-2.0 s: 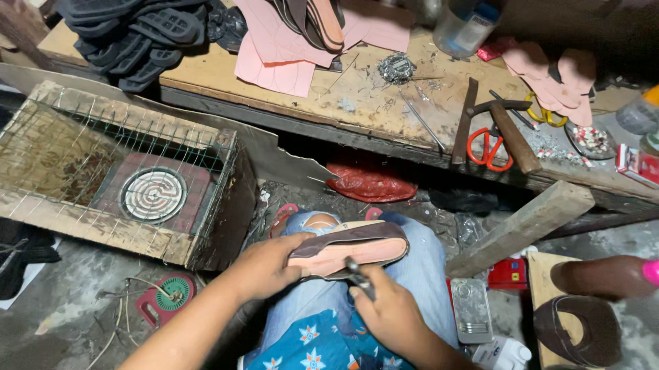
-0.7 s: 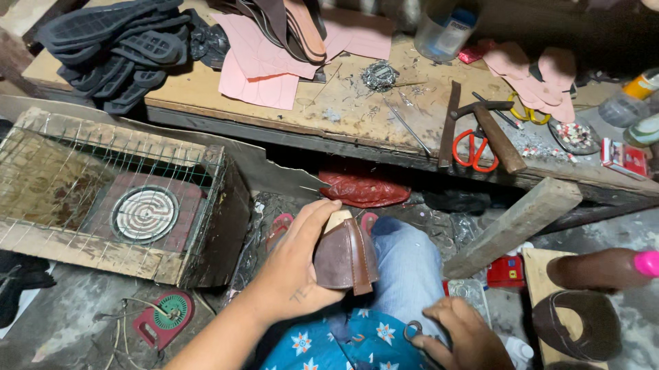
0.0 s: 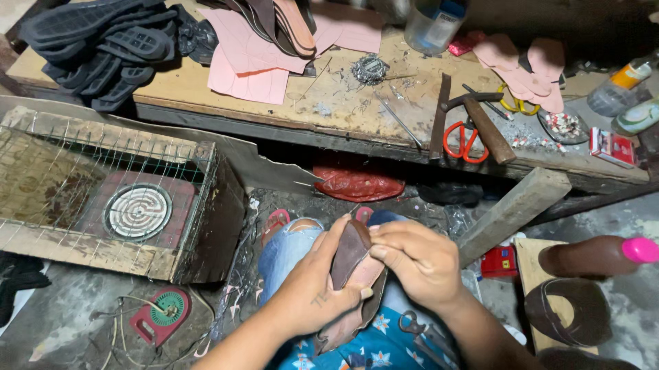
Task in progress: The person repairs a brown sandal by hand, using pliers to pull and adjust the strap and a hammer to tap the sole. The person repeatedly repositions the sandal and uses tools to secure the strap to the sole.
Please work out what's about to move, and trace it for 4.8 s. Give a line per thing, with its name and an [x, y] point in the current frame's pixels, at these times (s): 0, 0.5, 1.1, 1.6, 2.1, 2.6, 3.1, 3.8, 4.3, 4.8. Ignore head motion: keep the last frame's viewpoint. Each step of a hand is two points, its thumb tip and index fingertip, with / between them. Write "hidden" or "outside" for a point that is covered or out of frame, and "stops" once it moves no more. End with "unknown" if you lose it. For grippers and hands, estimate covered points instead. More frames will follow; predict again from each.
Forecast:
brown leather shoe on wooden last: [351, 280] [338, 282] [339, 289] [330, 277] [323, 268] [334, 270] [330, 274] [297, 243] [276, 232] [298, 236]
thin metal awl rod: [402, 123] [402, 123] [402, 123] [402, 123] [402, 123] [402, 123] [402, 123] [402, 123] [398, 114] [355, 220]
left hand: [362, 294]/[344, 214] [332, 252]/[333, 207] [336, 236]/[336, 248] [311, 202]/[324, 220] [308, 190]/[306, 207] [342, 233]/[342, 205] [337, 230]/[336, 218] [269, 208]/[281, 185] [238, 190]/[257, 177] [290, 174]/[294, 176]
right hand: [376, 248]/[373, 240] [356, 251]/[351, 233] [364, 255]/[357, 250] [349, 232]/[347, 215] [329, 284]/[337, 269] [349, 257]/[349, 250] [338, 257]/[347, 256] [379, 180]/[384, 166] [411, 146]/[414, 131] [370, 250]/[356, 246]

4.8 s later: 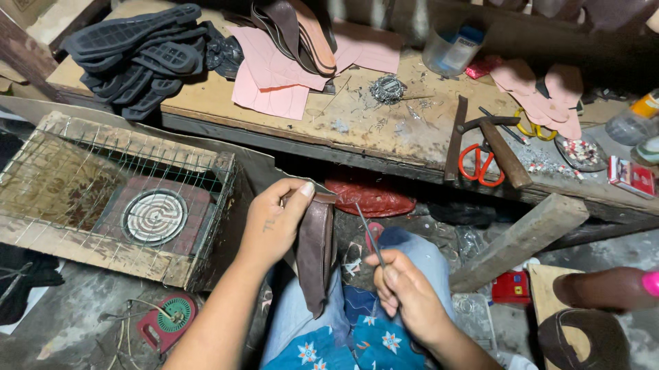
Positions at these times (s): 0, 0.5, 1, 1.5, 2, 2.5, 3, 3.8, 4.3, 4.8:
brown leather shoe on wooden last: [314, 252] [330, 258] [346, 273] [340, 288] [356, 285] [312, 262] [317, 263] [318, 246] [325, 229] [345, 288]
thin metal awl rod: [371, 238] [359, 272] [383, 237] [358, 255] [388, 253] [381, 248] [379, 263] [426, 131] [420, 145] [420, 145]
left hand: [310, 190]/[313, 192] [334, 204]/[335, 187] [363, 270]/[359, 224] [348, 266]/[350, 256] [348, 271]/[354, 255] [288, 221]/[310, 214] [330, 297]/[300, 214] [331, 279]/[301, 207] [301, 234]/[290, 207] [335, 285]/[353, 243]
right hand: [384, 270]/[369, 264] [372, 288]/[364, 269] [384, 250]/[388, 240] [383, 261]/[382, 252] [400, 259]/[398, 253] [389, 264]/[381, 254] [357, 283]/[350, 270] [416, 143]/[428, 137] [342, 227]/[343, 196] [368, 265]/[358, 221]

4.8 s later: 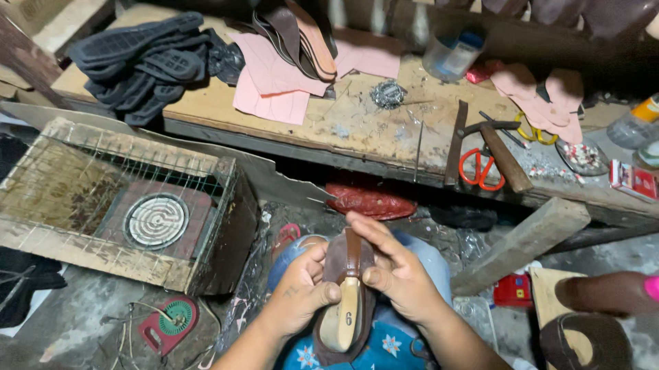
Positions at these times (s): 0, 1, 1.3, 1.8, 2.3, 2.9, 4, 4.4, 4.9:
brown leather shoe on wooden last: [345, 294] [355, 323] [365, 319] [360, 318] [365, 321] [350, 303] [356, 303] [361, 291] [337, 285]
left hand: [335, 291]/[353, 249] [368, 367]/[365, 294] [382, 364]/[376, 300] [345, 291]/[357, 278] [347, 289]/[348, 289] [327, 257]/[331, 261] [375, 280]/[365, 229] [374, 298]/[361, 234] [347, 309]/[329, 239]
right hand: [367, 272]/[357, 227] [386, 311]/[377, 298] [397, 316]/[393, 306] [399, 288]/[394, 282] [405, 285]/[399, 282] [390, 280]/[384, 265] [377, 257]/[375, 248] [388, 292]/[402, 262] outside/[437, 352]

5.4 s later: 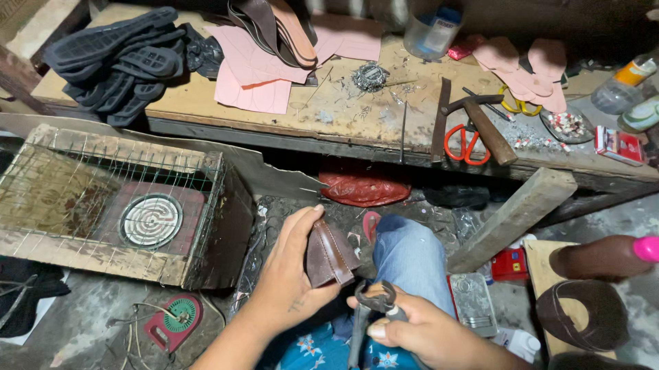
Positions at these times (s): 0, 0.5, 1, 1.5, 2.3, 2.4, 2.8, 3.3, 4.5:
brown leather shoe on wooden last: [329, 255] [363, 275] [347, 291] [317, 237] [351, 253] [390, 254] [411, 258] [411, 251] [328, 283]
metal pincer pliers: [371, 317] [409, 314] [406, 333] [353, 255] [416, 339] stops
left hand: [339, 283]/[317, 209] [367, 297]/[351, 227] [360, 311]/[331, 250] [330, 252]/[298, 201] [358, 278]/[333, 209] [387, 280]/[373, 212] [371, 284]/[379, 229] [369, 271]/[391, 218] [328, 291]/[335, 248]
right hand: [377, 332]/[356, 306] [405, 341]/[385, 321] [418, 362]/[391, 341] [342, 262]/[351, 245] [430, 285]/[419, 269] [441, 242]/[419, 230] [434, 218]/[420, 236] [454, 210]/[444, 237] [355, 273]/[351, 263]

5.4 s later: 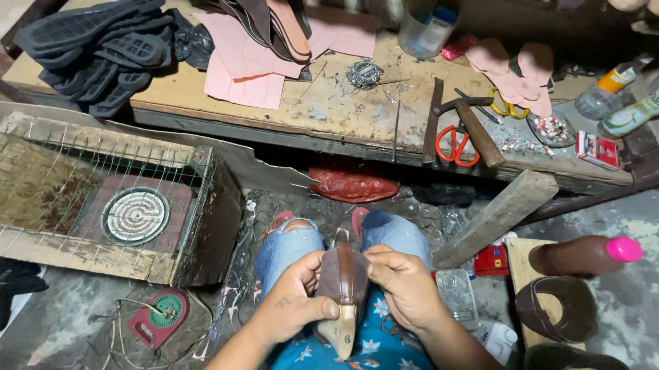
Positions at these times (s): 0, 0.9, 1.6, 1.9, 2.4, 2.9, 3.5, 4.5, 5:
brown leather shoe on wooden last: [342, 296] [342, 287] [339, 283] [342, 285] [344, 286] [347, 297] [349, 287] [319, 241] [358, 243]
left hand: [337, 310]/[348, 266] [339, 286]/[349, 262] [316, 251]/[316, 253] [321, 251]/[323, 256] [329, 249]/[339, 244] [328, 261]/[336, 264] [331, 248]/[334, 259] [281, 205]/[287, 198] [345, 274]/[311, 216]
right hand: [370, 271]/[359, 263] [368, 250]/[364, 250] [368, 245]/[359, 245] [370, 245]/[360, 249] [370, 240]/[352, 238] [373, 261]/[365, 253] [376, 250]/[369, 246] [348, 277]/[357, 230] [397, 226]/[378, 205]

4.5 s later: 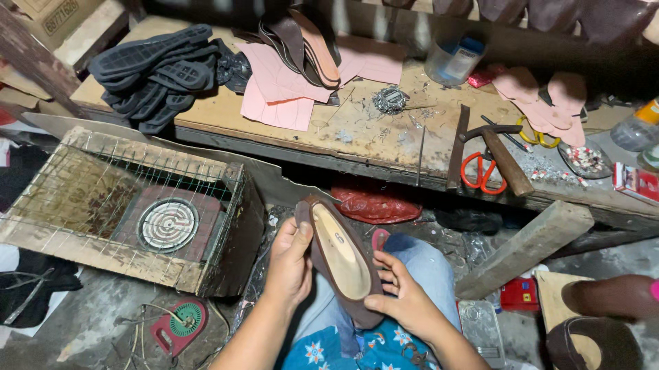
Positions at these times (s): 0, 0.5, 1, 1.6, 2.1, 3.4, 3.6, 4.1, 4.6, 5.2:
brown leather shoe on wooden last: [340, 261] [379, 266] [352, 312] [336, 266] [363, 266] [343, 272] [351, 282] [353, 273] [327, 243] [52, 335]
left hand: [305, 223]/[312, 217] [365, 296]/[335, 237] [366, 332]/[353, 257] [314, 249]/[280, 211] [308, 270]/[312, 260] [355, 255]/[344, 223] [364, 268]/[356, 234] [330, 276]/[329, 267] [299, 279]/[282, 263] [49, 360]/outside
right hand: [367, 300]/[378, 252] [420, 251]/[401, 229] [383, 315]/[380, 274] [398, 274]/[397, 230] [421, 249]/[422, 222] [370, 241]/[373, 224] [363, 244]/[365, 227] [399, 231]/[393, 220] [385, 240]/[386, 232] [415, 262]/[414, 254]

